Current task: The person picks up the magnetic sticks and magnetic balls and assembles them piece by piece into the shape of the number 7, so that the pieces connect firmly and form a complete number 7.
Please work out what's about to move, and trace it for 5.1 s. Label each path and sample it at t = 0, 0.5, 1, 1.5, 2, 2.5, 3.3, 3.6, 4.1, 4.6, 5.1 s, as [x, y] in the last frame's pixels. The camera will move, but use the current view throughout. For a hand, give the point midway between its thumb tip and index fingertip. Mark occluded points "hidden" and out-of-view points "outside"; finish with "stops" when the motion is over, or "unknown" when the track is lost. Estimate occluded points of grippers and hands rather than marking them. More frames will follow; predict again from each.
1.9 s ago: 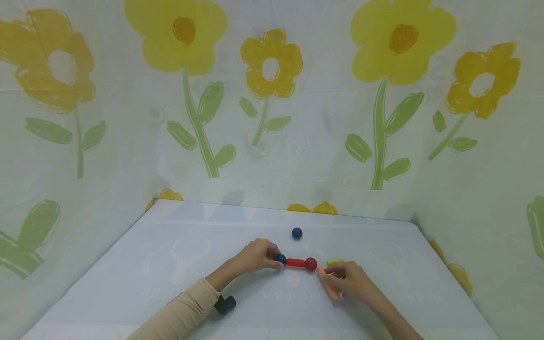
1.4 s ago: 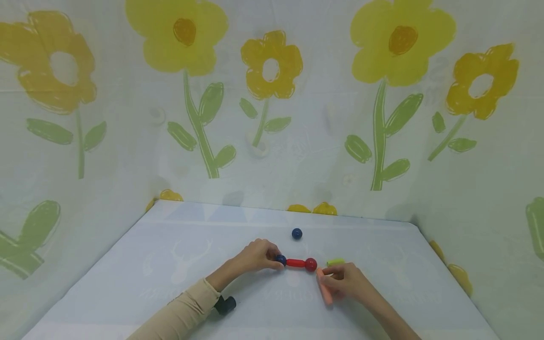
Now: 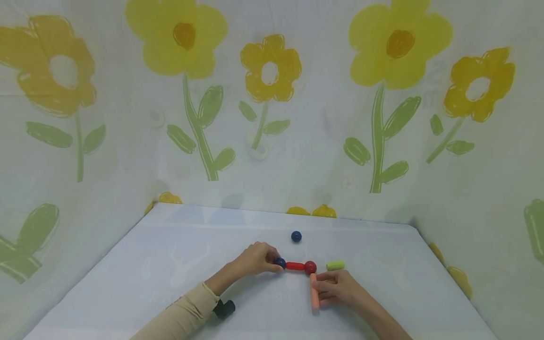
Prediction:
left hand: [280, 269] [281, 269] [281, 269] [281, 268] [280, 266] [275, 273] [290, 287] [296, 284] [304, 283] [311, 281] [311, 283]

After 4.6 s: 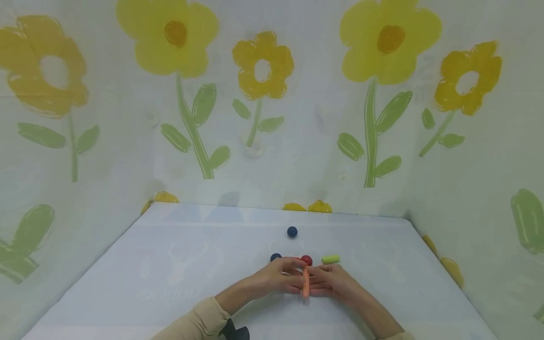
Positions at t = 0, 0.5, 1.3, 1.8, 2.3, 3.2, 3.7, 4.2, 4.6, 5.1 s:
right hand: [305, 272] [307, 272] [308, 274] [308, 276] [314, 276] [327, 262] stops

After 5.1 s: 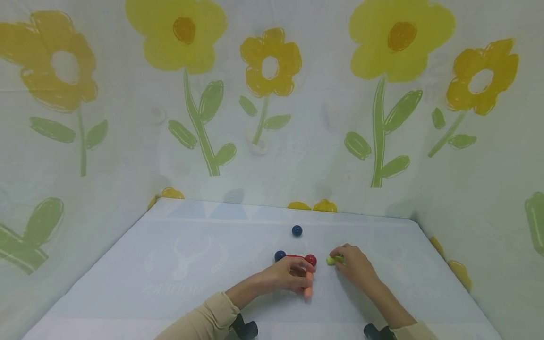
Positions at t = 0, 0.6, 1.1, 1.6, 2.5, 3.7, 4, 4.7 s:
yellow-green magnetic stick: [335, 260] [336, 263] [334, 264] [333, 268] [328, 276] [321, 289] [321, 292] [318, 299]
right hand: [333, 263] [333, 266] [332, 267] [329, 271] [323, 275] [316, 288] [315, 290] [313, 295]

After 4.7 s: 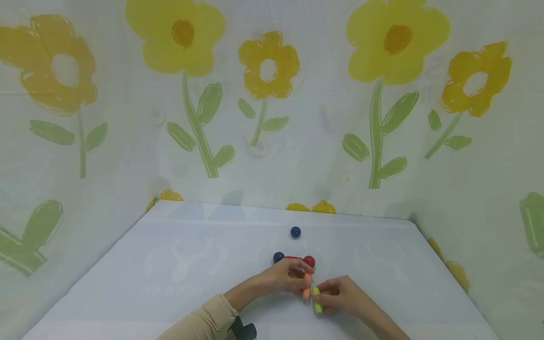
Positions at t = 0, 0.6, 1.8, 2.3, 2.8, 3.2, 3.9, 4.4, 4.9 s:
yellow-green magnetic stick: [317, 300] [314, 307] [313, 312] [317, 302] [316, 302] [313, 304] [309, 311] [306, 311] [304, 310]
right hand: [311, 296] [311, 303] [309, 308] [315, 297] [316, 301] [313, 305] [306, 313] [303, 314] [301, 307]

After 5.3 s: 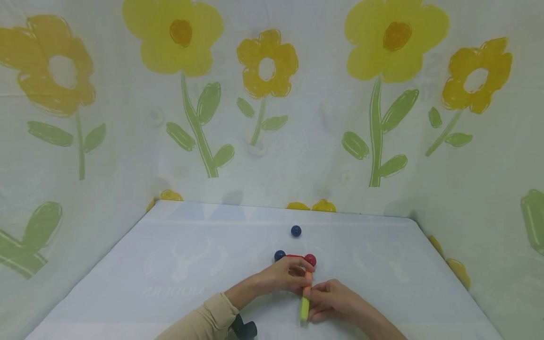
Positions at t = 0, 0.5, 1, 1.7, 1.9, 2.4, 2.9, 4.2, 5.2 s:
left hand: [310, 279] [310, 277] [305, 275] [288, 235] [287, 233] [288, 230] [295, 231] [298, 233] [293, 236]

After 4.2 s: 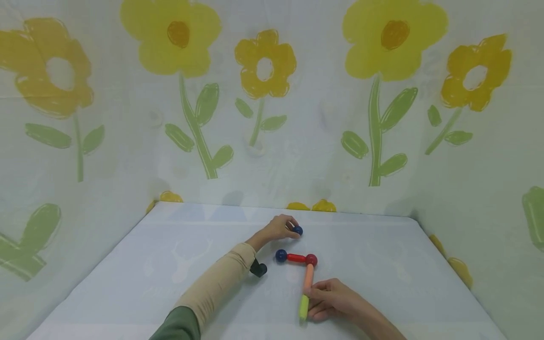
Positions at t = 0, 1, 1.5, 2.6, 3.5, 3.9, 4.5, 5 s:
dark blue magnetic ball: [298, 230] [291, 233] [293, 233] [300, 244] [307, 261] [304, 273] [304, 294] [303, 313]
left hand: [298, 233] [292, 236] [294, 235] [301, 247] [307, 265] [304, 278] [304, 297] [302, 315]

